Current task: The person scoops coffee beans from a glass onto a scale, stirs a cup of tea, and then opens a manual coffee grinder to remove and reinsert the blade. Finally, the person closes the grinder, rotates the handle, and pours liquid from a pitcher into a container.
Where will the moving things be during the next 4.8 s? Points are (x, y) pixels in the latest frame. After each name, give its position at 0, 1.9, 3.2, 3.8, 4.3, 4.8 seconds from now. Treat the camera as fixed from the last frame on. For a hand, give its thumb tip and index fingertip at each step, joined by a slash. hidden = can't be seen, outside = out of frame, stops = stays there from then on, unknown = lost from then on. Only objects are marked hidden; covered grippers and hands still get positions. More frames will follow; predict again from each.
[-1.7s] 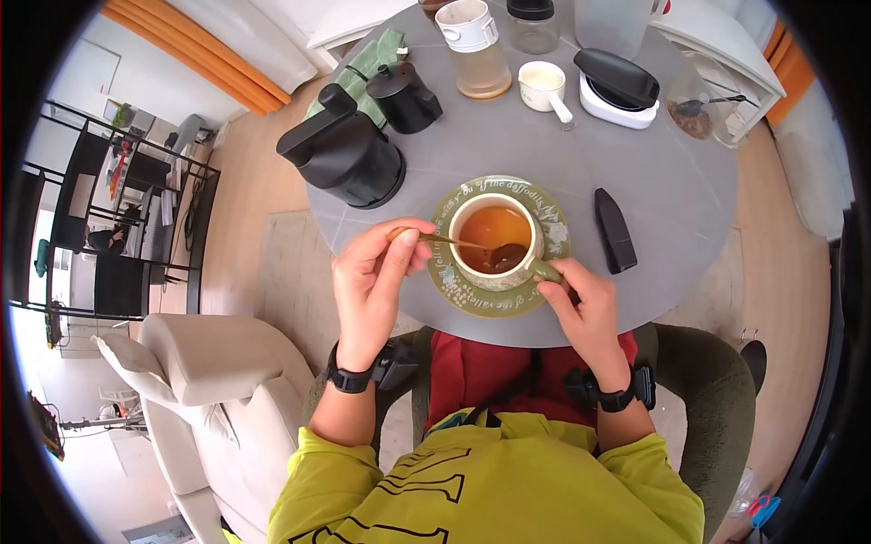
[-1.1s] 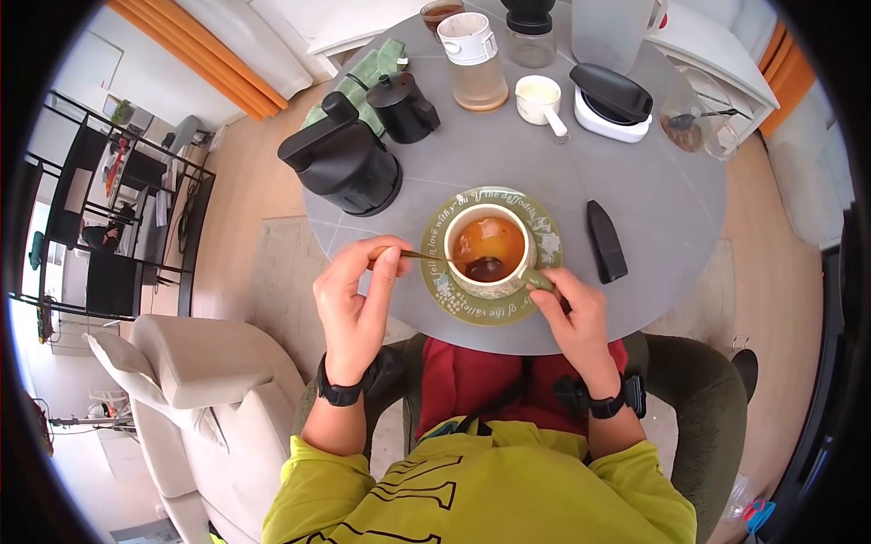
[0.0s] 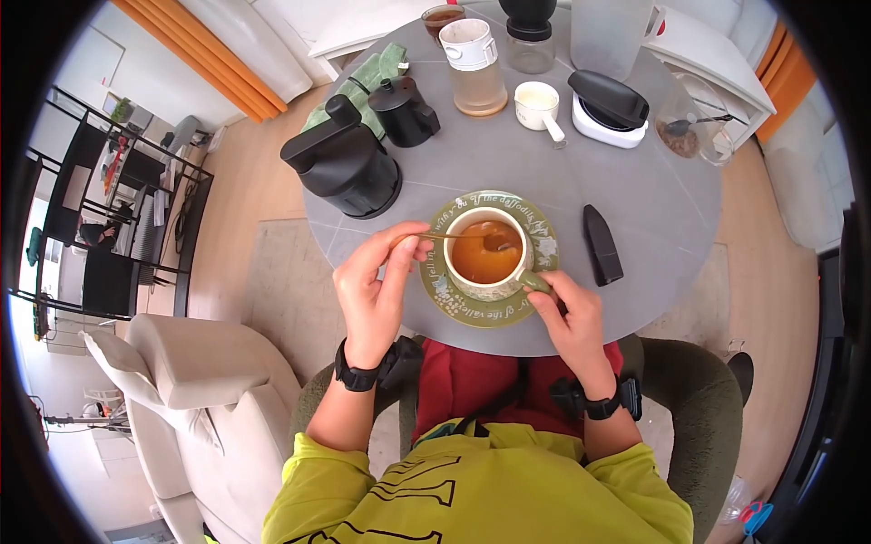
long gold spoon: (456, 237) (458, 261) (417, 256) (415, 257) (389, 232) (379, 229)
left hand: (411, 239)/(420, 226) (408, 256)/(421, 247) (362, 288)/(366, 277) (355, 281)/(361, 273) (326, 265)/(337, 257) (320, 261)/(330, 253)

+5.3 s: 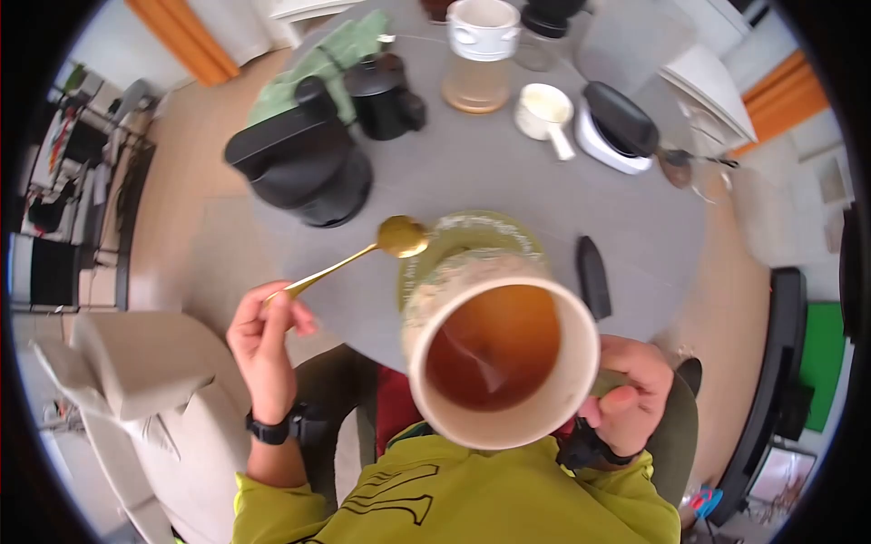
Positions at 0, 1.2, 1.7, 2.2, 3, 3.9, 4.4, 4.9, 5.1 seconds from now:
long gold spoon: (355, 257) (359, 256) (368, 256) (377, 265) (389, 269) (405, 273) (397, 234) (415, 228) (421, 230)
patterned teacup with green handle: (498, 351) (507, 324) (496, 290) (484, 290) stops
left hand: (278, 294)/(292, 287) (282, 295)/(296, 286) (278, 305)/(291, 292) (280, 320)/(296, 304) (295, 338)/(306, 320) (347, 355)/(351, 343) (330, 304)/(340, 297) (374, 280)/(380, 272) (387, 292)/(390, 278)
right hand: (592, 401)/(579, 377) (603, 368)/(582, 365) (567, 322)/(548, 332) (547, 322)/(530, 333) (538, 326)/(525, 341) (560, 325)/(546, 314) (572, 322)/(551, 318) (560, 312)/(558, 286) (551, 314)/(551, 278)

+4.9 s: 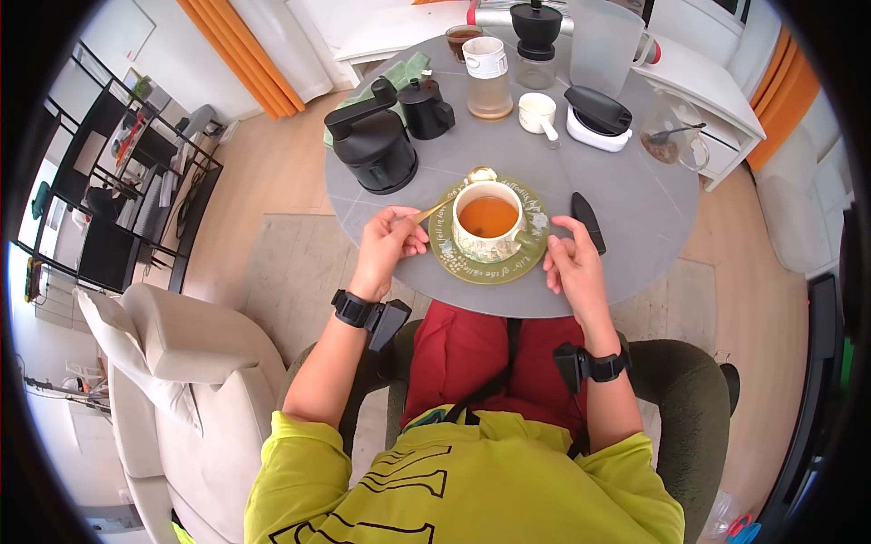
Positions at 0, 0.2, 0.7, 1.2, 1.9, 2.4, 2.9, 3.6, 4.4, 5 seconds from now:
long gold spoon: (446, 200) (451, 201) (450, 160) stops
patterned teacup with green handle: (487, 223) (487, 223) (487, 220) (487, 175) (485, 165) stops
green saucer with lettering: (487, 230) (487, 230) (489, 226) (489, 184) (486, 174) stops
black gooseneck kettle: (425, 109) (425, 109) (425, 109) (425, 109) (425, 109) (425, 109) (425, 109) (423, 109) (437, 50) (604, 70)
left hand: (411, 215)/(416, 215) (420, 224)/(424, 221) (429, 221)/(434, 220) (436, 175)/(441, 178) (432, 189)/(424, 179) (148, 447)/(138, 427) unknown
right hand: (552, 239)/(551, 224) (545, 241)/(546, 221) (543, 241)/(544, 218) (537, 195)/(542, 178) (535, 190)/(541, 172) (516, 113)/(511, 112) (453, 107)/(453, 99) (435, 115)/(451, 122) (481, 29)/(484, 45) (644, 53)/(656, 74)

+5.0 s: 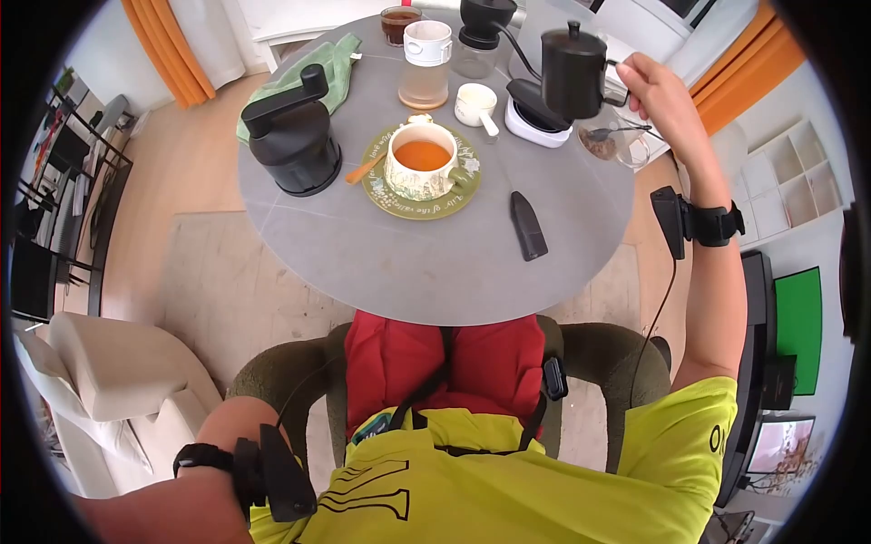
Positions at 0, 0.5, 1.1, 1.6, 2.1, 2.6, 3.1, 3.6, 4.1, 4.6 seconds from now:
black gooseneck kettle: (573, 73) (576, 93) (565, 79) (550, 70) (533, 62) (537, 63) (560, 66) (374, 23) (359, 86) (357, 98)
right hand: (619, 64)/(625, 84) (598, 70)/(611, 70) (580, 51)/(595, 49) (566, 47)/(579, 43) (547, 37)/(557, 31) (551, 39)/(563, 31) (605, 55)/(619, 69) (426, 14)/(429, 31) (386, 83)/(394, 92) (384, 101)/(396, 106)

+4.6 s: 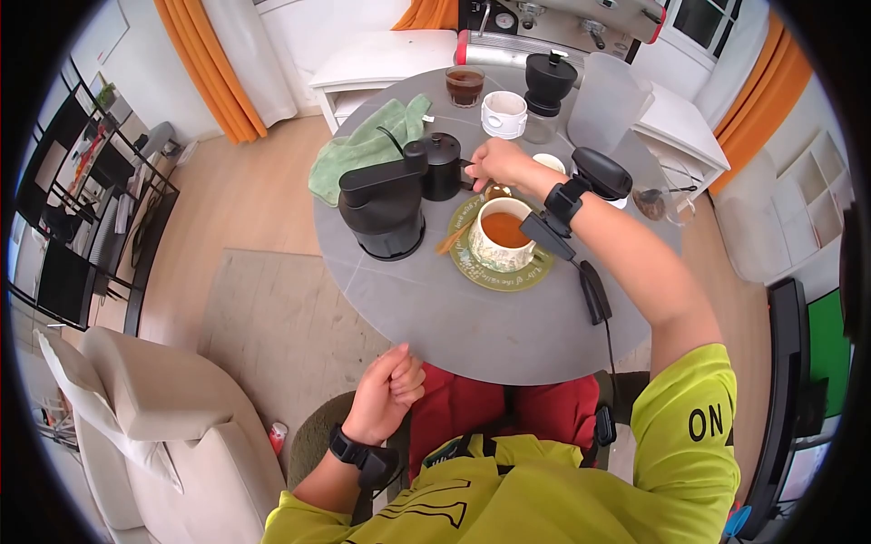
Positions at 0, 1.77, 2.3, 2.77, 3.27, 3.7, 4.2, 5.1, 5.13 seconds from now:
small white milk jug with handle: (548, 166) (548, 166) (548, 166) (545, 177) (569, 109) (534, 78) (520, 79) (570, 101) (571, 110)
right hand: (466, 172)/(476, 177) (565, 147)/(577, 153) (562, 182)/(561, 204) (552, 187)/(546, 205) (581, 123)/(574, 140) (549, 95)/(558, 108) (537, 99)/(550, 98) (587, 113)/(584, 136) (587, 121)/(584, 143)

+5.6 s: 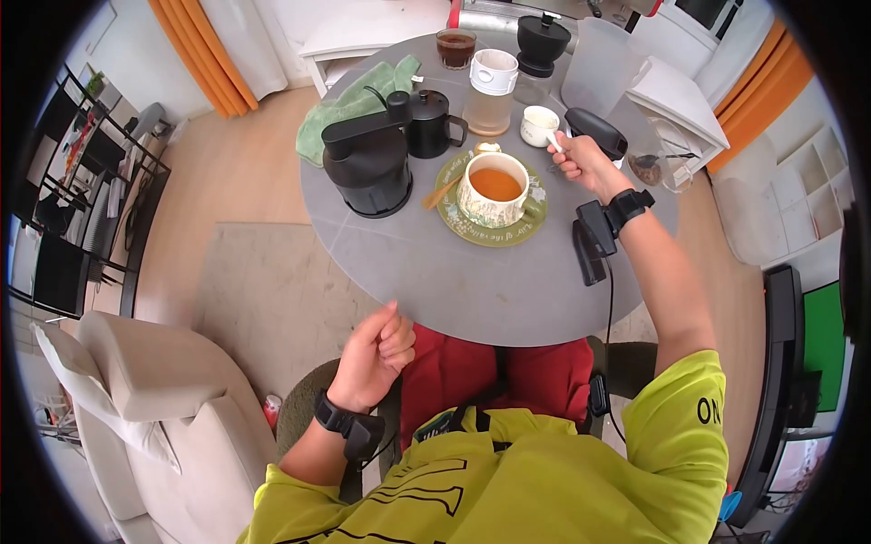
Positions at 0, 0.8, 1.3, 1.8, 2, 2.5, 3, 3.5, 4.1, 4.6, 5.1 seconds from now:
black handheld milk frother: (588, 256) (588, 256) (589, 247) (626, 53) (576, 17) (532, 4) (523, 24) (517, 29) (518, 21) (522, 18) (525, 16)
right hand: (557, 133)/(551, 150) (595, 227)/(608, 227) (582, 252)/(599, 239) (639, 66)/(643, 43) (592, 22)/(584, 3) (549, 24)/(539, 11) (540, 13)/(515, 10) (528, 15)/(510, 18) (532, 14)/(530, 13) (534, 5)/(535, 6) (534, 5)/(535, 5)

